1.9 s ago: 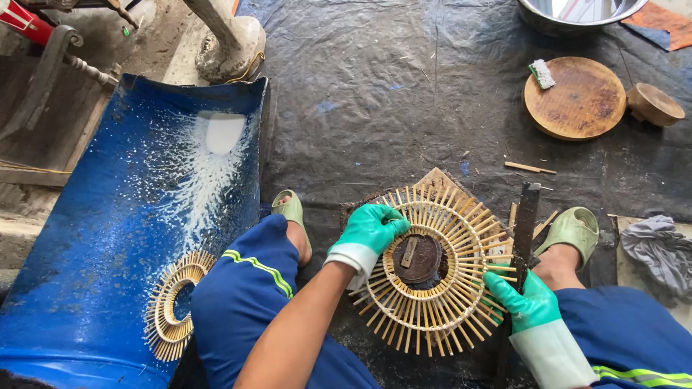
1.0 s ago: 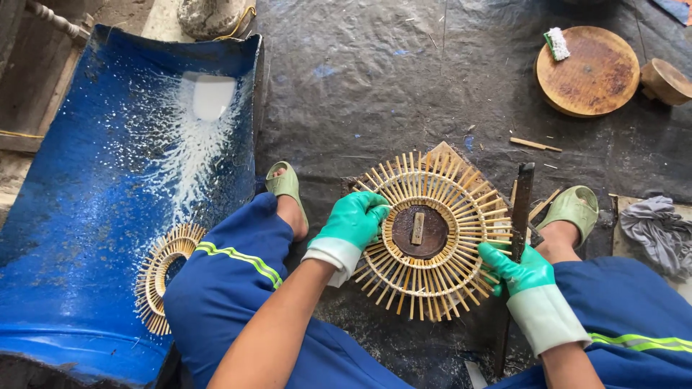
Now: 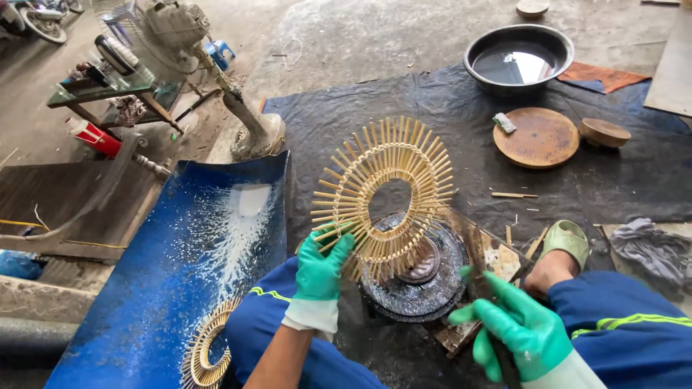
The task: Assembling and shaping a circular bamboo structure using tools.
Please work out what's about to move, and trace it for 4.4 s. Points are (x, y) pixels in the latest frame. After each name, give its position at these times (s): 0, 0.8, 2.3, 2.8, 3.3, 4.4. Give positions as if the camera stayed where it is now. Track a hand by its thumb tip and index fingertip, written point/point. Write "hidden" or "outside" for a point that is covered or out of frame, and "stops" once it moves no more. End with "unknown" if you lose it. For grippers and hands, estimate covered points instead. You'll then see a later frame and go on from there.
round bamboo spoked frame: (385, 197) (416, 213) (419, 206) (409, 203) (421, 207) (413, 212)
long dark metal blade: (484, 297) (471, 334) (472, 331) (479, 317) (468, 327) (486, 343)
left hand: (350, 240)/(345, 227) (373, 254)/(369, 238) (380, 260)/(375, 234) (370, 253)/(364, 236) (381, 261)/(373, 236) (370, 255)/(366, 239)
right hand: (497, 304)/(484, 280) (472, 322)/(455, 313) (468, 313)/(446, 304) (473, 318)/(455, 302) (470, 312)/(447, 304) (470, 315)/(456, 313)

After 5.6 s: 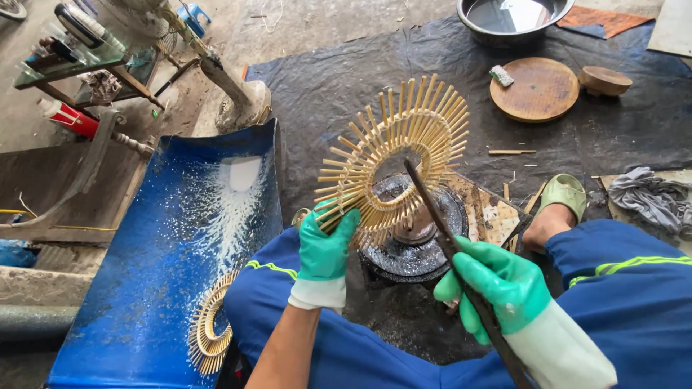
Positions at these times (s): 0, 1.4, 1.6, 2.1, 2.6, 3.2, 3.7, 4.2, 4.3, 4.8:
round bamboo spoked frame: (394, 162) (397, 163) (391, 163) (402, 167) (401, 160) (410, 166) (398, 166) (401, 162) (398, 168) (396, 172)
long dark metal blade: (465, 276) (461, 280) (471, 275) (468, 290) (461, 288) (468, 288) (466, 291) (463, 283) (462, 286) (466, 294)
right hand: (457, 270)/(441, 264) (461, 269)/(441, 258) (461, 257)/(443, 248) (459, 275)/(445, 268) (462, 269)/(446, 262) (459, 272)/(441, 262) (460, 267)/(444, 261) (462, 266)/(441, 257) (457, 260)/(436, 253) (459, 269)/(442, 261)

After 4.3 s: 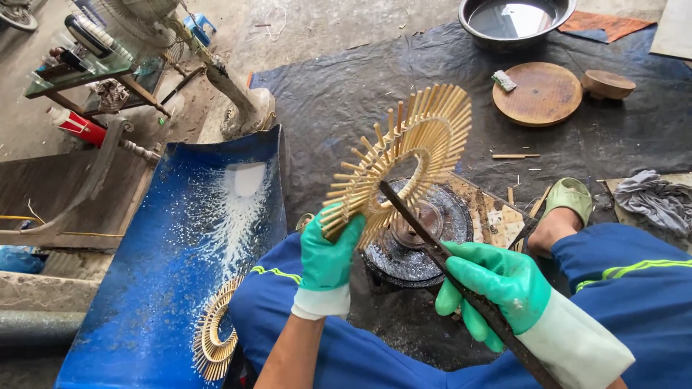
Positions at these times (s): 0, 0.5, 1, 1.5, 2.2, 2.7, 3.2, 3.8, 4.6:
round bamboo spoked frame: (399, 168) (397, 172) (399, 171) (395, 166) (394, 173) (398, 176) (389, 163) (404, 225) (412, 225)
long dark metal blade: (465, 284) (469, 293) (464, 284) (478, 300) (466, 290) (466, 294) (471, 279) (518, 246) (499, 228)
left hand: (362, 222)/(355, 201) (358, 221)/(351, 206) (363, 225)/(355, 203) (354, 218)/(346, 200) (354, 224)/(345, 209) (358, 226)/(353, 208) (355, 222)/(346, 205) (375, 259)/(382, 239) (359, 234)/(340, 215)
right hand: (459, 259)/(438, 252) (461, 268)/(444, 259) (458, 264)/(441, 260) (459, 262)/(445, 261) (459, 262)/(444, 264) (457, 269)/(440, 265) (459, 257)/(447, 251) (507, 211)/(490, 234) (469, 221)/(476, 230)

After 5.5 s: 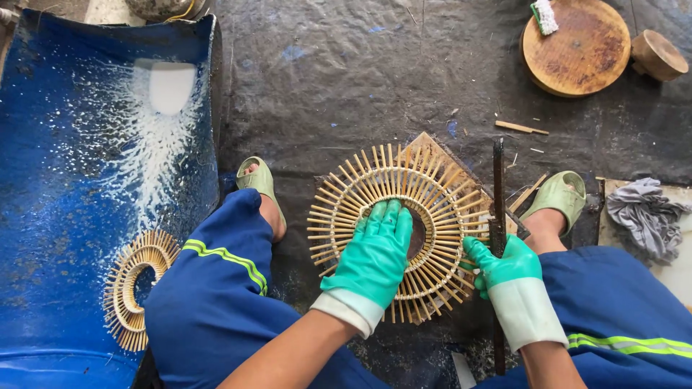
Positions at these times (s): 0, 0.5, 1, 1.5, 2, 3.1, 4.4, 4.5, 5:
long dark metal blade: (498, 249) (497, 245) (486, 295) (486, 295) (531, 298) (477, 325) (481, 335) (485, 328) (454, 322)
left hand: (399, 248)/(403, 208) (392, 247)/(390, 209) (365, 210)/(365, 198) (373, 217)/(369, 208) (405, 261)/(395, 214) (399, 266)/(408, 222) (394, 259)/(394, 210) (386, 253)/(397, 213) (397, 260)/(390, 213)
right hand: (468, 242)/(474, 247) (481, 233)/(481, 244) (480, 245)/(488, 243) (483, 248)/(489, 245) (539, 307)/(529, 277) (487, 326)/(477, 307) (498, 351)/(489, 326) (502, 351)/(491, 327) (474, 334)/(466, 314)

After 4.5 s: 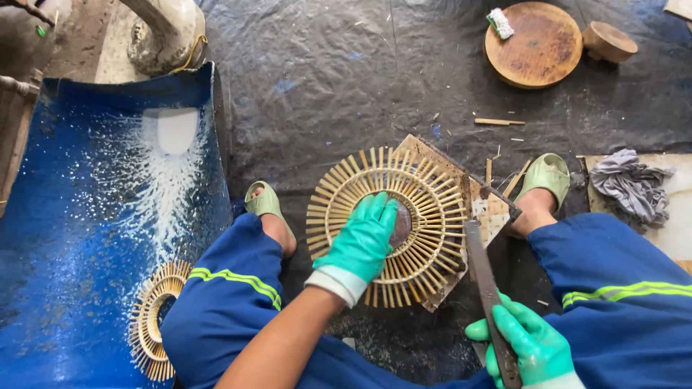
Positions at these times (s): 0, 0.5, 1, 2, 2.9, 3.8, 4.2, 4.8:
long dark metal blade: (490, 305) (459, 300) (488, 312) (499, 294) (510, 300) (510, 324) (504, 326) (502, 325)
left hand: (383, 242)/(387, 203) (394, 247)/(382, 204) (391, 242)/(378, 202) (398, 240)/(390, 202) (397, 247)/(397, 205) (387, 228)/(394, 199) (390, 233)/(400, 201) (385, 238)/(404, 203)
right hand: (505, 318)/(493, 300) (474, 303)/(466, 289) (503, 326)/(491, 312) (505, 301)/(496, 283) (512, 303)/(500, 288) (512, 324)/(497, 312) (509, 329)/(494, 318) (507, 325)/(493, 316)

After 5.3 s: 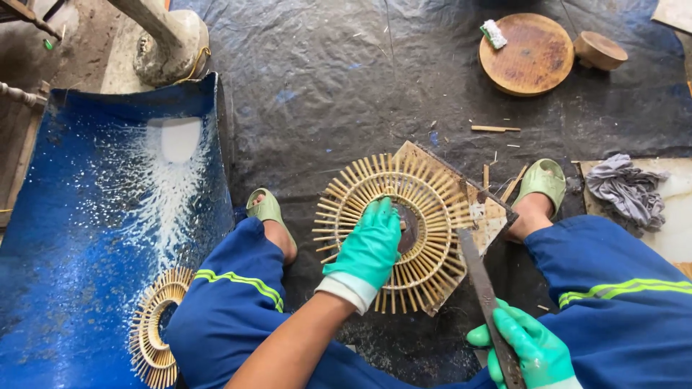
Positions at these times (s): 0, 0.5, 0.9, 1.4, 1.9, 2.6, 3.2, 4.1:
long dark metal blade: (489, 308) (488, 268) (412, 148) stops
left hand: (396, 255)/(392, 212) (391, 241)/(392, 209) (352, 237)/(351, 217) (375, 241)/(353, 212) (380, 243)/(360, 218) (374, 211)/(374, 185) (369, 210)/(371, 198) (368, 222)/(363, 212)
right hand: (505, 320)/(497, 303) (507, 292)/(503, 275) (485, 230)/(495, 212) (414, 195)/(437, 204) (398, 194)/(419, 205) (418, 217)/(438, 244) (388, 200)/(412, 205) (407, 197)/(427, 215)

